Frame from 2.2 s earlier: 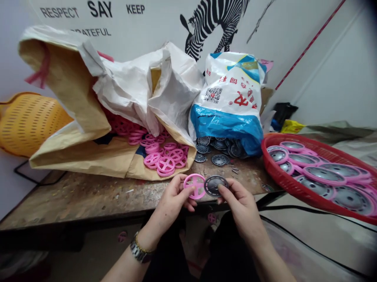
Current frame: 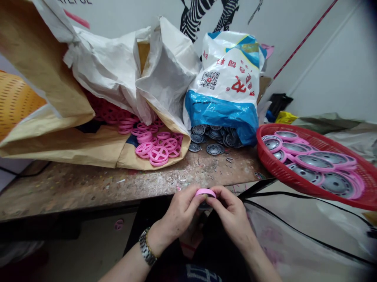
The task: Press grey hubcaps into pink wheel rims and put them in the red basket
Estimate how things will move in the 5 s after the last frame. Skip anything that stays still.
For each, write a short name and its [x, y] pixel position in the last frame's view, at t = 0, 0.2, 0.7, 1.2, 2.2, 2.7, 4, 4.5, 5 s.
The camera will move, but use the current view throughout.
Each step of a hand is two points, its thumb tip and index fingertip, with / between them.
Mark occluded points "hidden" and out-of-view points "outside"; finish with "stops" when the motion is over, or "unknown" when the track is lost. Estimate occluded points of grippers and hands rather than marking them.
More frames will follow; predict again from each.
pink wheel rim: [206, 194] [206, 194] [205, 192] [253, 170] hidden hidden hidden hidden hidden
grey hubcap: [205, 202] [206, 201] [205, 193] [253, 170] hidden hidden hidden hidden hidden
pink wheel rim: [159, 155] [159, 155] [159, 155] [159, 155] [157, 151] [155, 149] [194, 175] [200, 183] [200, 184]
grey hubcap: [215, 150] [215, 150] [215, 150] [215, 150] [215, 150] [214, 148] [196, 179] [200, 191] [201, 186]
left hand: [205, 193]/[207, 202] [205, 193]/[207, 202] [205, 198]/[204, 180] [212, 197]/[214, 177] [170, 154]/[164, 150] [166, 157]/[162, 140] [196, 178]/[198, 177] [199, 184]/[204, 189] [201, 190]/[203, 178]
right hand: [206, 197]/[206, 199] [207, 196]/[206, 201] [209, 195]/[206, 189] [259, 171]/[253, 161] [213, 150]/[217, 147] [215, 147]/[216, 146] [199, 177]/[201, 168] [202, 185]/[200, 187] [202, 183]/[200, 182]

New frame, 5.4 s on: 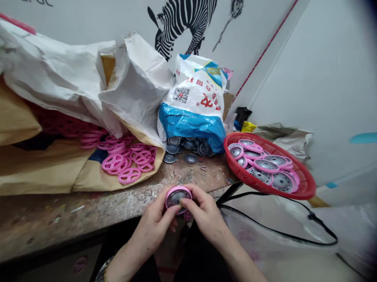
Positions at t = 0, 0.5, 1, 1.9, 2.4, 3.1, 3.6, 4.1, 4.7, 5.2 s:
pink wheel rim: [178, 199] [273, 142] hidden hidden hidden hidden hidden hidden hidden hidden
grey hubcap: [178, 200] [273, 142] hidden hidden hidden hidden hidden hidden hidden hidden
pink wheel rim: [130, 175] [130, 175] [130, 175] [133, 176] [135, 175] [160, 190] [167, 192] [169, 199] [174, 198] [218, 167]
grey hubcap: [191, 159] [191, 159] [191, 159] [191, 159] [193, 160] [166, 185] [170, 195] [168, 208] [173, 199] [218, 167]
left hand: [179, 204]/[180, 187] [142, 185]/[145, 171] [138, 171]/[134, 165] [134, 181]/[136, 180] [132, 184]/[135, 186] [155, 197]/[157, 204] [165, 198]/[168, 196] [167, 200]/[172, 203] [173, 203]/[174, 185] [180, 200]/[181, 179]
right hand: [181, 200]/[175, 196] [271, 140]/[272, 136] [265, 139]/[259, 136] [188, 161]/[193, 157] [191, 159]/[193, 154] [169, 180]/[172, 186] [172, 189]/[178, 180] [170, 202]/[170, 203] [178, 200]/[176, 194] [223, 167]/[220, 163]

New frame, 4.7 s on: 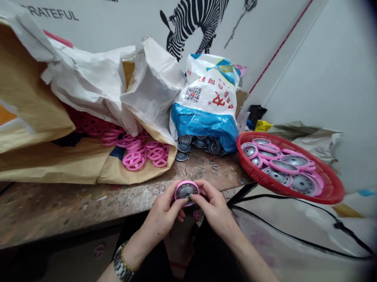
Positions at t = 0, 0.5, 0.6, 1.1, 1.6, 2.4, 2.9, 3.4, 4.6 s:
pink wheel rim: [187, 193] [232, 165] [254, 147] hidden hidden hidden hidden hidden hidden
grey hubcap: [187, 193] [232, 165] [254, 147] hidden hidden hidden hidden hidden hidden
pink wheel rim: [134, 161] [134, 161] [134, 161] [134, 161] [139, 157] [146, 153] [157, 162] [182, 186] [191, 194]
grey hubcap: hidden hidden hidden hidden hidden [194, 156] [196, 170] [186, 185] [191, 196]
left hand: [186, 198]/[187, 181] [193, 195]/[193, 176] [186, 190]/[188, 176] [154, 166]/[153, 158] [153, 160]/[145, 158] [153, 157]/[156, 159] [154, 162]/[152, 166] [177, 185]/[178, 188] [191, 200]/[193, 194]
right hand: [191, 195]/[189, 189] [237, 164]/[234, 161] [258, 146]/[256, 143] [256, 140]/[252, 139] [195, 154]/[193, 150] [197, 153]/[197, 157] [201, 170]/[203, 174] [191, 182]/[194, 187] [192, 193]/[192, 198]

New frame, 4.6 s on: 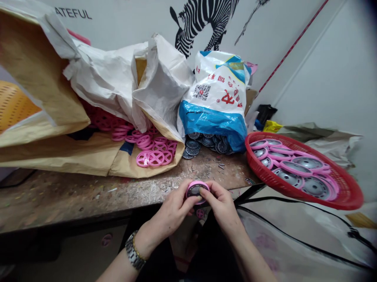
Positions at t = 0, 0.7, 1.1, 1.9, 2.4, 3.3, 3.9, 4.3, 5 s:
pink wheel rim: [197, 190] [207, 188] [270, 157] [267, 161] stops
grey hubcap: [197, 192] [206, 189] [270, 157] [267, 161] stops
pink wheel rim: [145, 159] [145, 159] [145, 159] [145, 159] [145, 155] [175, 172] [190, 183] [191, 185] [197, 190]
grey hubcap: hidden hidden hidden hidden hidden [199, 167] [194, 183] [192, 187] [197, 191]
left hand: [197, 196]/[200, 190] [204, 196]/[204, 178] [171, 173]/[174, 164] [169, 165]/[165, 159] [167, 163]/[163, 161] [182, 177]/[176, 161] [186, 177]/[195, 177] [192, 182]/[195, 182] [199, 194]/[200, 188]
right hand: [199, 189]/[199, 194] [210, 189]/[205, 183] [279, 147]/[278, 142] [196, 152]/[197, 151] [195, 151]/[195, 153] [206, 166]/[207, 172] [200, 180]/[202, 185] [198, 186]/[198, 178] [199, 186]/[196, 190]

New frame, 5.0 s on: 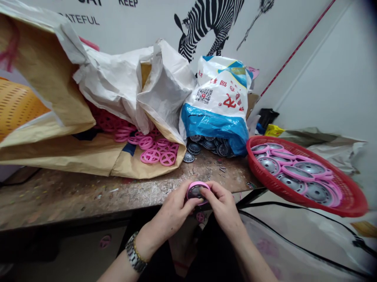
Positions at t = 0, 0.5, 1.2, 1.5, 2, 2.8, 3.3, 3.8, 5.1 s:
pink wheel rim: [199, 192] [202, 191] [266, 157] stops
grey hubcap: [198, 193] [201, 192] [266, 157] stops
pink wheel rim: [168, 158] [168, 158] [168, 158] [168, 158] [168, 158] [165, 154] [183, 173] [191, 184] [198, 192]
grey hubcap: [188, 157] [188, 157] [188, 157] [188, 157] [186, 158] [198, 161] [191, 174] [192, 187] [198, 198]
left hand: [200, 197]/[201, 191] [202, 197]/[201, 182] [169, 169]/[170, 162] [168, 163]/[164, 156] [168, 161]/[164, 162] [170, 158]/[170, 162] [180, 175]/[177, 179] [192, 184]/[193, 183] [201, 186]/[201, 198]
right hand: [200, 188]/[197, 192] [205, 192]/[199, 185] [270, 150]/[272, 145] [233, 159]/[227, 156] [187, 161]/[188, 160] [202, 160]/[201, 163] [197, 170]/[199, 175] [195, 182]/[197, 173] [202, 192]/[200, 197]

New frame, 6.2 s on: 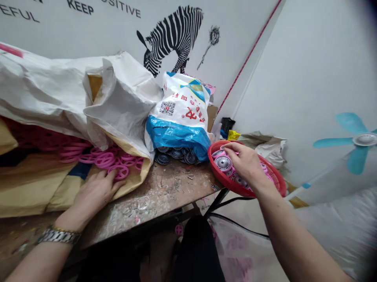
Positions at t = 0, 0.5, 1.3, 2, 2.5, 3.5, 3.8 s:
pink wheel rim: [118, 172] [130, 177] [132, 183] [146, 199] [147, 202] [157, 212] [156, 210]
grey hubcap: hidden hidden hidden hidden [173, 165] [162, 204] [162, 207]
left hand: [122, 180]/[120, 175] [132, 182]/[128, 185] [132, 191]/[132, 190] [146, 208]/[144, 211] [148, 212]/[145, 215] [156, 213]/[154, 196] [163, 213]/[163, 204]
right hand: [226, 149]/[221, 149] [181, 160]/[180, 159] [179, 158]/[179, 158] [175, 168]/[175, 170] [169, 167]/[174, 161] [161, 199]/[169, 198] [163, 202]/[167, 198]

